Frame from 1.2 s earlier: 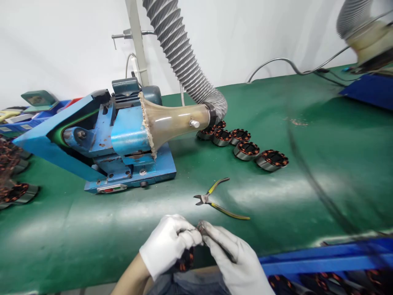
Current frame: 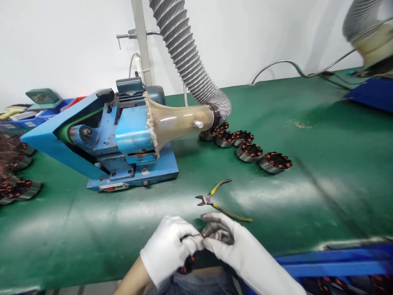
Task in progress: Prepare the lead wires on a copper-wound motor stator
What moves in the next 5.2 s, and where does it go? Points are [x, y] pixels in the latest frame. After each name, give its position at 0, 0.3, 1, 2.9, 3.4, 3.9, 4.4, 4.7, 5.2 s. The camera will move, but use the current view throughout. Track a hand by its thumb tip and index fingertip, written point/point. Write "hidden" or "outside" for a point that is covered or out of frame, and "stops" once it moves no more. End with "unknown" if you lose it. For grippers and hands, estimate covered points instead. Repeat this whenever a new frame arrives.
copper-wound motor stator: [185, 261] [187, 262] [187, 263] [185, 264] [185, 265] [189, 270] stops
left hand: [189, 243]/[200, 252] [192, 242]/[199, 253] [193, 241]/[202, 255] [191, 247]/[205, 262] [193, 244]/[203, 260] [195, 252]/[202, 264] [192, 254]/[198, 263] [193, 249]/[200, 264] [193, 248]/[199, 263]
right hand: [202, 239]/[200, 226] [201, 233]/[208, 243] [214, 239]/[208, 231] [205, 242]/[198, 240] [203, 236]/[201, 248] [208, 241]/[201, 243] [217, 252]/[205, 233] [218, 257]/[208, 241] [218, 245]/[201, 234]

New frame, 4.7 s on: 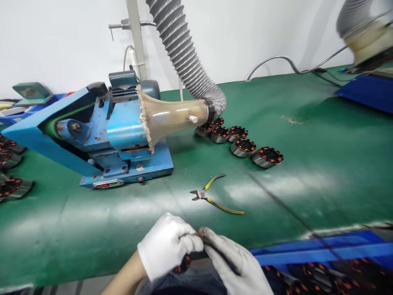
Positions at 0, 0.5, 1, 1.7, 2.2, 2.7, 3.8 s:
right hand: [211, 249]/[201, 233] [210, 237]/[194, 227] [203, 239]/[202, 253] [207, 240]/[194, 235] [209, 241]/[203, 239] [194, 237]/[207, 259] [200, 196]/[207, 174]

